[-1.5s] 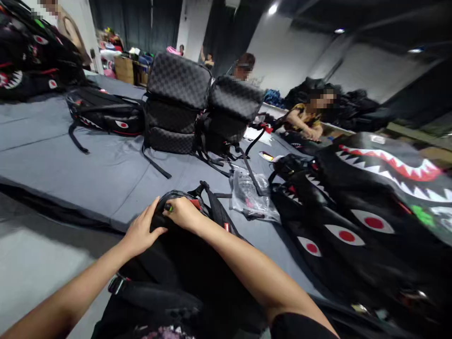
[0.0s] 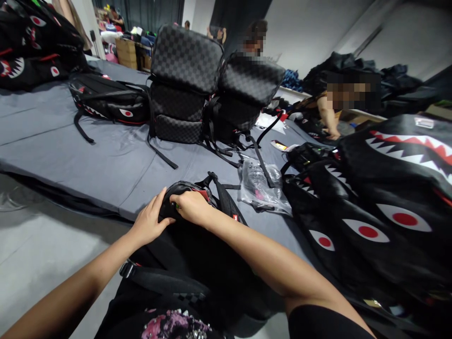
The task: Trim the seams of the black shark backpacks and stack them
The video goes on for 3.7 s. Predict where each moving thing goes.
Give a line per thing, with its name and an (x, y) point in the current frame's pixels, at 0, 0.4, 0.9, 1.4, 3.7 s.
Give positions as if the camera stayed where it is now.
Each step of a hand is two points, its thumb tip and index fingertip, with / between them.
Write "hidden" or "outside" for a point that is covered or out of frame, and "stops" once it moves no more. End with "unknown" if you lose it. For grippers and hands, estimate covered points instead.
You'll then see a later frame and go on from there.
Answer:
black shark backpack: (406, 174) (406, 174) (406, 174) hidden outside
green marker pen: (174, 203) (175, 206) (183, 212) (179, 210) (414, 129)
right hand: (177, 205)/(171, 202) (176, 206)/(169, 205) (175, 213)/(180, 216) (169, 210)/(178, 214) (373, 131)/(363, 114)

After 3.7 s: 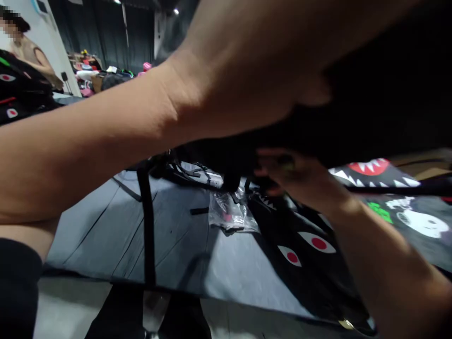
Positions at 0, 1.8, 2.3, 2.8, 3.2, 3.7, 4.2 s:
black shark backpack: (332, 108) (242, 268) (167, 284) (168, 287) (160, 258) (162, 283) (165, 276)
green marker pen: (286, 163) outside outside outside (209, 320) (227, 309) (221, 302)
right hand: (261, 165)/(258, 150) (407, 307)/(371, 304) (265, 294)/(265, 296) outside (201, 328)/(202, 310) (217, 310)/(228, 299) (213, 304)/(221, 292)

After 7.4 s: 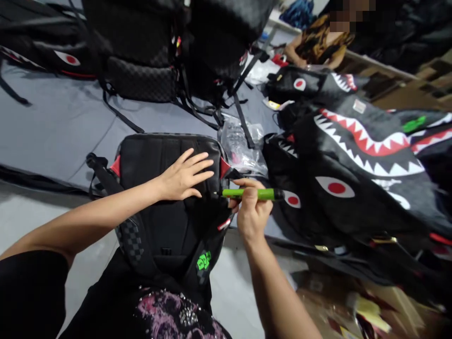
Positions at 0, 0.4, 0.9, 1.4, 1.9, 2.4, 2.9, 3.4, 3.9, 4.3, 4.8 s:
black shark backpack: (169, 202) (170, 197) (170, 192) (169, 189) (170, 189) (167, 193) (166, 193) (169, 197) (169, 199) (167, 218) (165, 315)
green marker pen: (251, 194) (245, 216) (238, 212) (235, 211) (237, 209) (237, 211) (234, 210) (236, 207) (234, 209) (245, 238) outside
left hand: (201, 191)/(212, 172) (207, 203)/(206, 194) (205, 201)/(204, 197) (205, 201)/(203, 196) (205, 200)/(203, 196) (205, 200)/(203, 196) (205, 200)/(203, 197) (205, 201)/(203, 197) (203, 202)/(202, 196) (203, 211)/(199, 209) (254, 307)/(240, 291)
right hand: (249, 184)/(236, 181) (233, 202)/(230, 208) (224, 200)/(224, 204) (222, 199)/(222, 204) (221, 197)/(221, 203) (222, 198)/(221, 203) (221, 199)/(221, 202) (220, 198)/(221, 203) (220, 199)/(220, 202) (228, 226)/(226, 224) (345, 330)/(316, 300)

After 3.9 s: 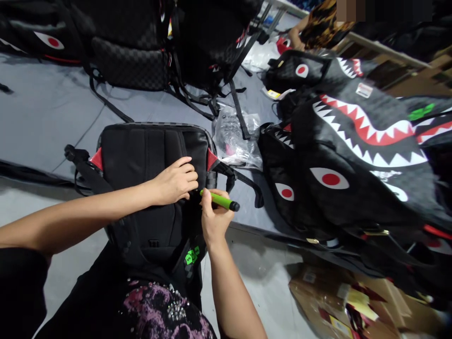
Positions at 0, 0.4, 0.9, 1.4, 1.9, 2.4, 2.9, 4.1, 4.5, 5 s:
black shark backpack: (154, 190) (146, 208) (118, 307) (173, 258) (191, 244) (187, 236) (179, 227) (173, 225) stops
green marker pen: (220, 200) (226, 228) outside (205, 257) (213, 244) (210, 226) (205, 218) (200, 205) (194, 206) (191, 206)
left hand: (190, 193)/(189, 187) (185, 201)/(180, 199) (215, 298)/(205, 282) (160, 216)/(153, 211) (196, 185)/(208, 160) (173, 200)/(183, 158) (179, 194)/(201, 168) (176, 186)/(201, 165) (173, 184)/(201, 167) (172, 183)/(200, 168)
right hand: (205, 189)/(206, 193) (208, 216)/(207, 215) (304, 324)/(282, 291) (190, 238)/(192, 233) (197, 227)/(201, 220) (194, 217)/(195, 205) (196, 217)/(191, 200) (191, 206)/(186, 201) (181, 203)/(179, 198) (180, 204)/(177, 198)

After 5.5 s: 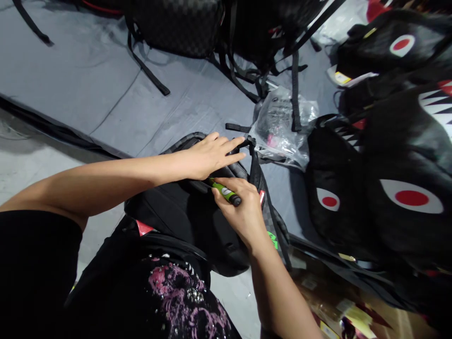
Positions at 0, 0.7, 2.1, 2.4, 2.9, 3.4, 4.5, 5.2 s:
black shark backpack: (201, 207) (200, 207) (205, 216) (207, 217) (208, 218) (207, 217) (204, 216) (204, 215)
green marker pen: (226, 192) (226, 193) (226, 194) (212, 189) (212, 189) (205, 186) (201, 184) (200, 183)
left hand: (210, 168)/(243, 155) (210, 165)/(242, 155) (196, 168)/(238, 134) (182, 174)/(223, 125) (181, 165)/(225, 135) (178, 161)/(224, 136) (179, 159)/(221, 137) (179, 157)/(224, 135)
right hand: (214, 189)/(211, 183) (215, 189)/(212, 184) (215, 189)/(213, 183) (202, 186)/(201, 180) (202, 184)/(200, 178) (194, 182)/(193, 175) stops

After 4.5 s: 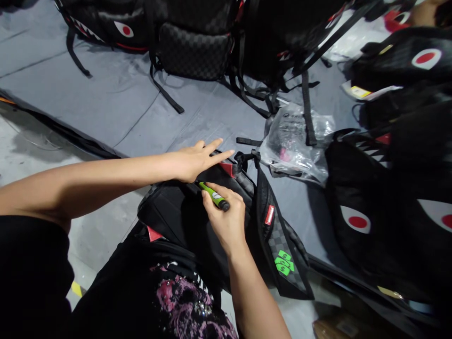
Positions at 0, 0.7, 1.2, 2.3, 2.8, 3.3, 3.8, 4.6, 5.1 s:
green marker pen: (213, 196) (211, 195) (213, 196) (213, 196) (212, 196) (213, 195) (338, 202) (306, 181) (289, 170)
right hand: (204, 191)/(203, 186) (204, 191)/(203, 186) (205, 192)/(203, 186) (205, 193)/(202, 186) (203, 192)/(201, 185) (205, 193)/(201, 188) (307, 187)/(300, 174) (288, 172)/(284, 166) (294, 173)/(285, 171)

